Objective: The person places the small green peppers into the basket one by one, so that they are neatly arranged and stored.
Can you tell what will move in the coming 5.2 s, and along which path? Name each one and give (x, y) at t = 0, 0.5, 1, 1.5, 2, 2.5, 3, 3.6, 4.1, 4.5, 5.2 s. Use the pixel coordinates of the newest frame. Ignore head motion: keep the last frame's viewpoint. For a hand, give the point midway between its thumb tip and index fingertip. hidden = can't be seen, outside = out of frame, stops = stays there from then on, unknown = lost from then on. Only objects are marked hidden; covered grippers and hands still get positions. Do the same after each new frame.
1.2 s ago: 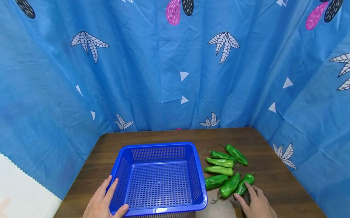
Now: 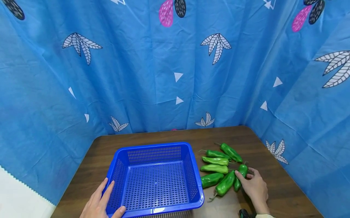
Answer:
dark green pepper: (241, 177) (243, 177) (243, 176) (239, 168) (227, 158) (207, 152) (186, 150) (161, 150) (148, 154) (139, 167) (140, 175)
right hand: (244, 171) (245, 172) (246, 170) (242, 163) (230, 154) (208, 147) (186, 144) (160, 144) (147, 150) (136, 164) (135, 174)

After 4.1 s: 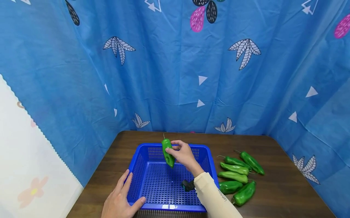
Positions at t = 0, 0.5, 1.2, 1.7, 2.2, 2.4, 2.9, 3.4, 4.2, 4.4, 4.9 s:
dark green pepper: (168, 152) (159, 163) (159, 171) (162, 168) (163, 169) stops
right hand: (167, 147) (156, 160) (154, 169) (157, 167) (159, 167) (160, 166) (163, 161) (172, 148) (194, 140) (201, 139) (220, 145)

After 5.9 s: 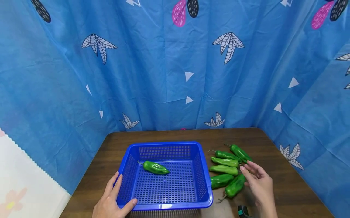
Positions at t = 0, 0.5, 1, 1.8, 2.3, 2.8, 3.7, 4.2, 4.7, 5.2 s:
dark green pepper: (235, 187) (235, 187) (234, 186) (234, 185) (234, 187) (235, 187) (236, 181) (231, 174) (223, 168) (212, 159)
right hand: (246, 165) (244, 178) (240, 182) (236, 181) (238, 185) (239, 186) (242, 178) (237, 171) (227, 165) (216, 156)

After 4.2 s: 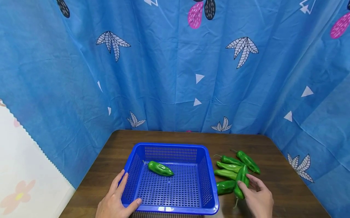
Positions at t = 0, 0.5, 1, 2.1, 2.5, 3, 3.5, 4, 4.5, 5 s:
dark green pepper: (241, 182) (233, 176) (223, 166) (196, 147) (185, 149) (171, 154) (159, 162) (150, 170) (147, 177) (143, 181)
right hand: (244, 179) (235, 171) (224, 162) (195, 145) (184, 146) (169, 152) (156, 160) (147, 170) (143, 177) (141, 181)

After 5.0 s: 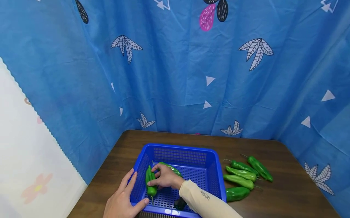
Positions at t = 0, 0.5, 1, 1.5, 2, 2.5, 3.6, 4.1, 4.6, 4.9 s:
right hand: (149, 181) (149, 181) (150, 181) (154, 175) (155, 170) (160, 159) (194, 140) (210, 141) (223, 144) (229, 146)

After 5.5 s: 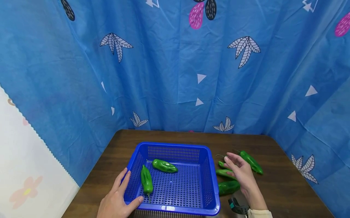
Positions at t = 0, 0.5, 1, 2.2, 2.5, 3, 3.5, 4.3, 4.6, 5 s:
dark green pepper: (228, 188) (228, 188) (228, 188) (228, 188) (227, 187) (227, 186) (226, 185) (229, 191) (234, 194) (235, 194)
right hand: (227, 156) (233, 167) (239, 175) (238, 180) (236, 180) (232, 180) (228, 179) (231, 183) (233, 186) (234, 182)

